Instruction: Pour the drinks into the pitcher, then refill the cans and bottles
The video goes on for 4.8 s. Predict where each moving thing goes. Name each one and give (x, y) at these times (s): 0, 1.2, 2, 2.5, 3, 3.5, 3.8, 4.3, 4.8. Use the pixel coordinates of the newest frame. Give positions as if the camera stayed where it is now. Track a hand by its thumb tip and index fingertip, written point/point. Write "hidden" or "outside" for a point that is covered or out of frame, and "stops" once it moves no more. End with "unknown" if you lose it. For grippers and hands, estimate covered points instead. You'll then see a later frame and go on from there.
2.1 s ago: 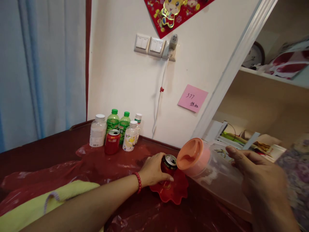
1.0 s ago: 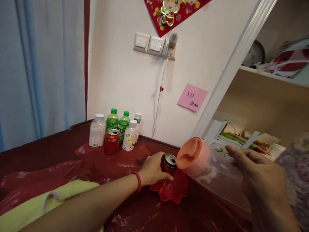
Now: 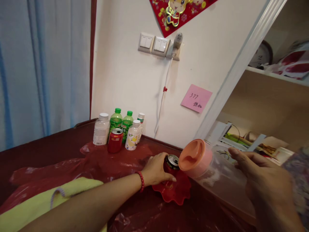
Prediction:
clear pitcher with orange lid: (215, 173) (215, 173) (209, 172) (206, 164) (203, 161) (204, 163) (204, 159) stops
left hand: (176, 182)/(170, 160) (176, 182)/(170, 160) (175, 181)/(169, 157) (173, 177)/(169, 155) (171, 176)/(169, 156) (169, 175)/(170, 157) (170, 176)/(171, 156) (171, 175)/(171, 156) (173, 174)/(172, 158)
right hand: (228, 147)/(232, 156) (228, 148)/(232, 156) (231, 148)/(229, 155) (236, 151)/(232, 158) (232, 159)/(227, 156) (232, 163)/(227, 161) (233, 162)/(226, 162) (237, 159)/(233, 160) (234, 156)/(234, 158)

